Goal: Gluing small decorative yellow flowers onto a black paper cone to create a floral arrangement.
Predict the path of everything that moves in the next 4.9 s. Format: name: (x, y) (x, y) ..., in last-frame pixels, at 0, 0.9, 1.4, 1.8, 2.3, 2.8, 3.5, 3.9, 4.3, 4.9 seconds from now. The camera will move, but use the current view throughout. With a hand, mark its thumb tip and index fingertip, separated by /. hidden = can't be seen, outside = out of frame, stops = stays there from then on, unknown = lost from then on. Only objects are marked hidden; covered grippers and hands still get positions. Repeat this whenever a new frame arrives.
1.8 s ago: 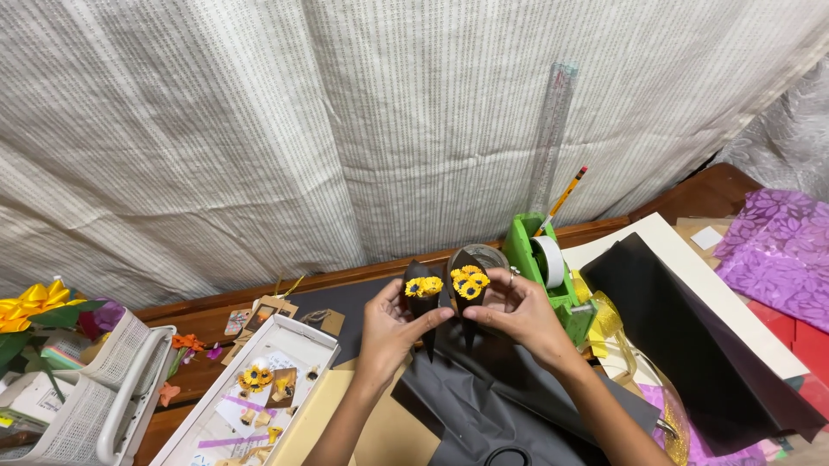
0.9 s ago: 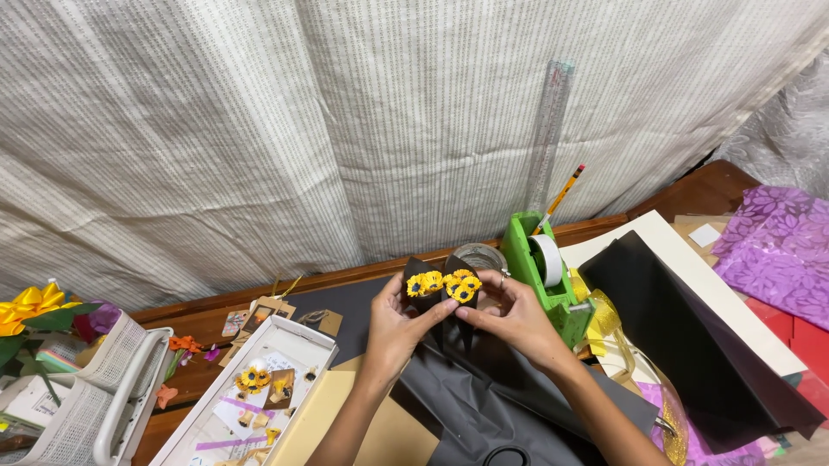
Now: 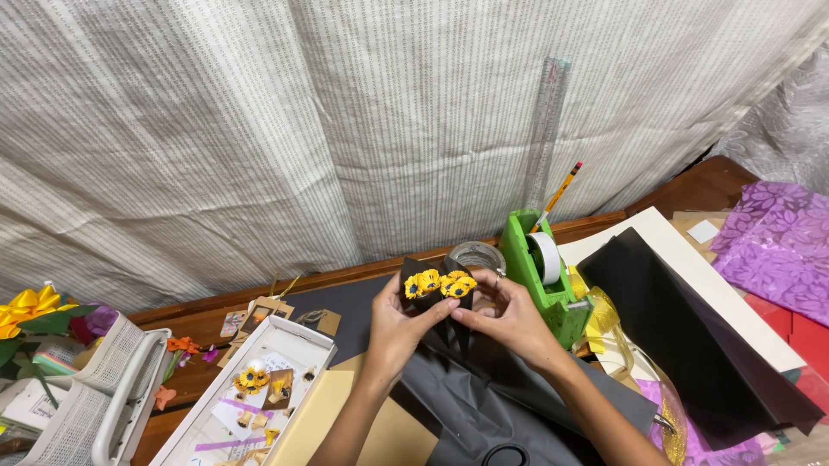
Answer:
black paper cone with yellow flowers: (421, 290) (414, 294) (420, 296) (396, 294) (394, 291) (389, 309) stops
black paper cone with yellow flowers: (457, 290) (457, 289) (455, 290) (457, 288) (458, 289) (458, 291) (453, 326) (468, 343) (452, 329) (450, 319)
left hand: (463, 303)/(440, 273) (450, 310)/(427, 273) (455, 311)/(433, 279) (427, 291)/(418, 295) (427, 296)/(412, 285) (396, 323)/(363, 291) (448, 345)/(448, 304) (467, 356)/(460, 323) (464, 351)/(442, 299) (438, 341)/(439, 300)
right hand: (457, 318)/(457, 284) (459, 313)/(459, 279) (458, 313)/(456, 280) (458, 308)/(457, 280) (460, 312)/(461, 278) (462, 322)/(462, 278) (445, 363)/(448, 297) (455, 366)/(452, 316) (463, 382)/(477, 285) (463, 345)/(462, 335)

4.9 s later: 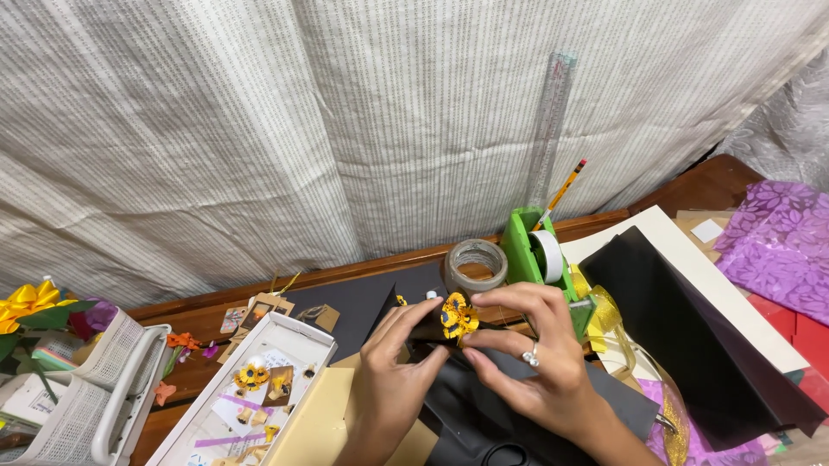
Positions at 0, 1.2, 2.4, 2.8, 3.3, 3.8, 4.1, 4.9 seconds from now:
black paper cone with yellow flowers: (453, 320) (440, 328) (436, 319) (456, 330) (454, 331) (446, 328) (441, 326) (424, 310)
left hand: (441, 341)/(442, 300) (459, 336)/(449, 304) (465, 343)/(453, 314) (478, 364)/(462, 333) (475, 365)/(467, 330) (473, 349)/(463, 317) (464, 338)/(456, 318) (461, 336)/(453, 299)
right hand: (467, 346)/(466, 337) (488, 333)/(465, 327) (514, 271)/(536, 292) (480, 315)/(459, 304) (509, 310)/(501, 319) (523, 286)/(517, 288) (505, 296)/(526, 313) (436, 343)/(432, 334)

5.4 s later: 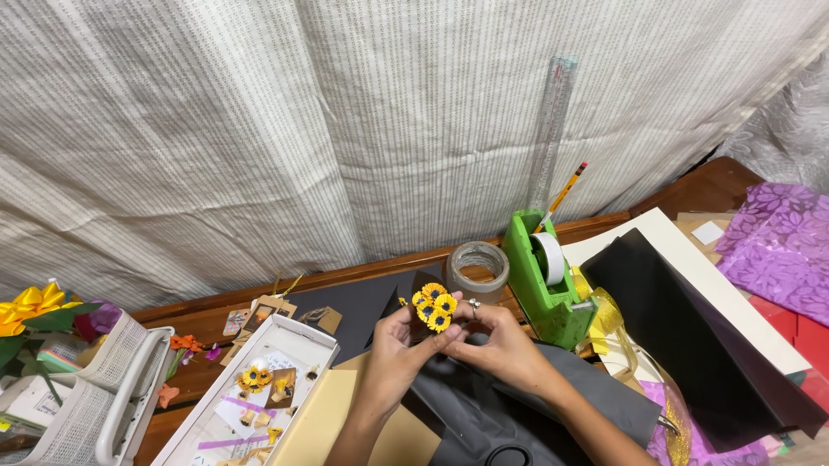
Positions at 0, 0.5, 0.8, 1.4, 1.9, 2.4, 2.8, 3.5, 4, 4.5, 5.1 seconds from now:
black paper cone with yellow flowers: (433, 308) (434, 310) (428, 329) (426, 329) (423, 318) (443, 319) (442, 317) (445, 320) (438, 321) (337, 299) (348, 296)
gold ribbon: (640, 361) (640, 361) (640, 361) (640, 361) (621, 356) (501, 366) (463, 355) (463, 363) (488, 363) (677, 284) (656, 318)
left hand: (459, 331)/(459, 297) (460, 334)/(460, 307) (470, 347)/(464, 301) (467, 339)/(467, 304) (463, 340)/(453, 336) (482, 391)/(472, 298) (476, 358)/(473, 309) (451, 352)/(458, 333) (429, 327)/(471, 313) (390, 310)/(372, 323) (387, 296)/(386, 301)
right hand: (439, 342)/(433, 327) (441, 344)/(432, 323) (441, 355)/(429, 329) (438, 366)/(437, 345) (609, 361)/(620, 338) (494, 338)/(500, 352) (448, 341)/(481, 357) (454, 343)/(468, 350) (475, 341)/(482, 339) (744, 243)/(741, 232) (523, 310)/(521, 282)

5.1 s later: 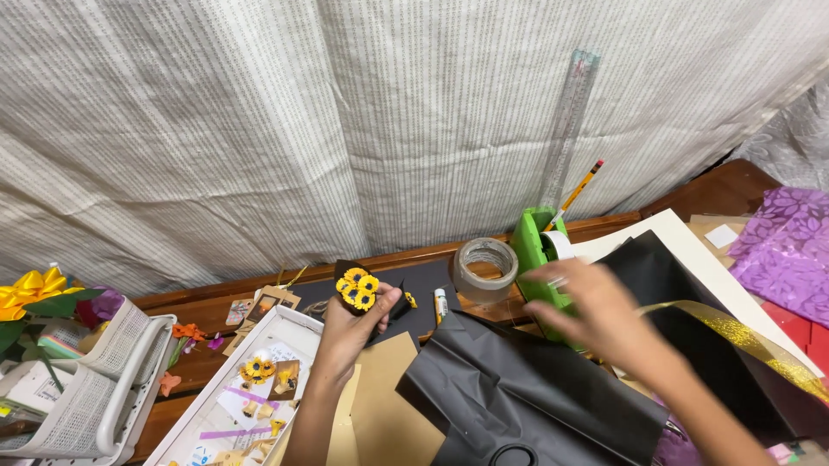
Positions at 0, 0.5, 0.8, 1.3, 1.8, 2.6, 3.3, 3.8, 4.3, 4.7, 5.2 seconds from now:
black paper cone with yellow flowers: (404, 303) (404, 303) (404, 303) (404, 303) (400, 304) (388, 286) (390, 301) (384, 297) (383, 300) (387, 300) (392, 307)
black paper cone with yellow flowers: (356, 290) (244, 285) (341, 288) (425, 297) (449, 271) (418, 282) (417, 287) (411, 285) (409, 293) (413, 287) (424, 297)
left hand: (397, 292)/(394, 296) (299, 275)/(293, 277) (381, 289)/(383, 278) (456, 328)/(441, 293) (407, 320)/(388, 296) (405, 306)/(394, 273) (403, 324)/(403, 295) (408, 318)/(400, 301) (412, 317)/(405, 302) (414, 319)/(406, 305) (427, 321)/(415, 304)
right hand: (535, 310)/(533, 282) (430, 376)/(427, 368) (421, 351)/(412, 331) (425, 335)/(428, 318) (444, 307)/(447, 288) (415, 318)/(422, 304) (412, 314)/(423, 304) (406, 318)/(417, 308) (402, 317)/(411, 311) (405, 311)/(409, 305) (407, 316)/(417, 314)

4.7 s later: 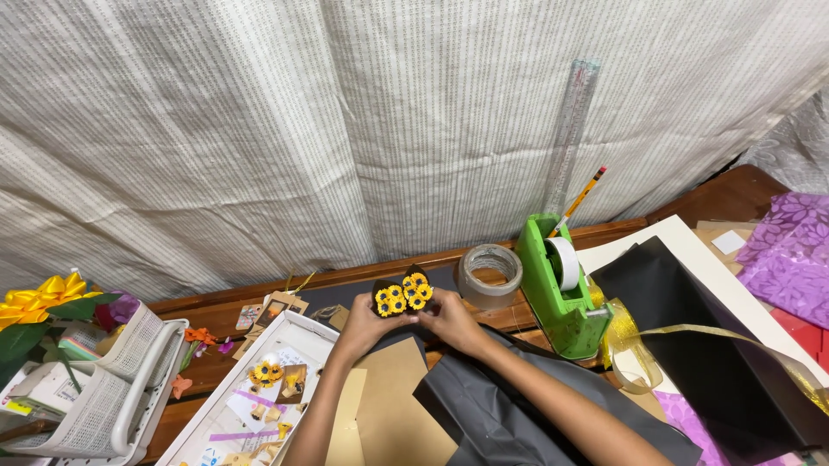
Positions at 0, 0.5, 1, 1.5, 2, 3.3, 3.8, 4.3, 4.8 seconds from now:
black paper cone with yellow flowers: (390, 302) (395, 308) (422, 357) (437, 368) (441, 367) (451, 370) (452, 371) (442, 364) (444, 363)
black paper cone with yellow flowers: (417, 291) (427, 301) (471, 357) (485, 368) (488, 368) (501, 367) (500, 369) (491, 365) (492, 364)
left hand: (418, 322)/(411, 308) (431, 323)/(419, 307) (460, 353)/(469, 324) (475, 370)/(482, 337) (476, 368)/(485, 336) (476, 362)/(485, 329) (479, 363)/(484, 331) (477, 367)/(485, 335) (472, 358)/(483, 330)
right hand: (410, 315)/(413, 309) (411, 319)/(421, 318) (531, 364)/(512, 350) (537, 368)/(497, 365) (535, 369)/(502, 365) (537, 379)/(492, 367) (538, 377)/(507, 357) (577, 361)/(525, 351) (551, 371)/(512, 361)

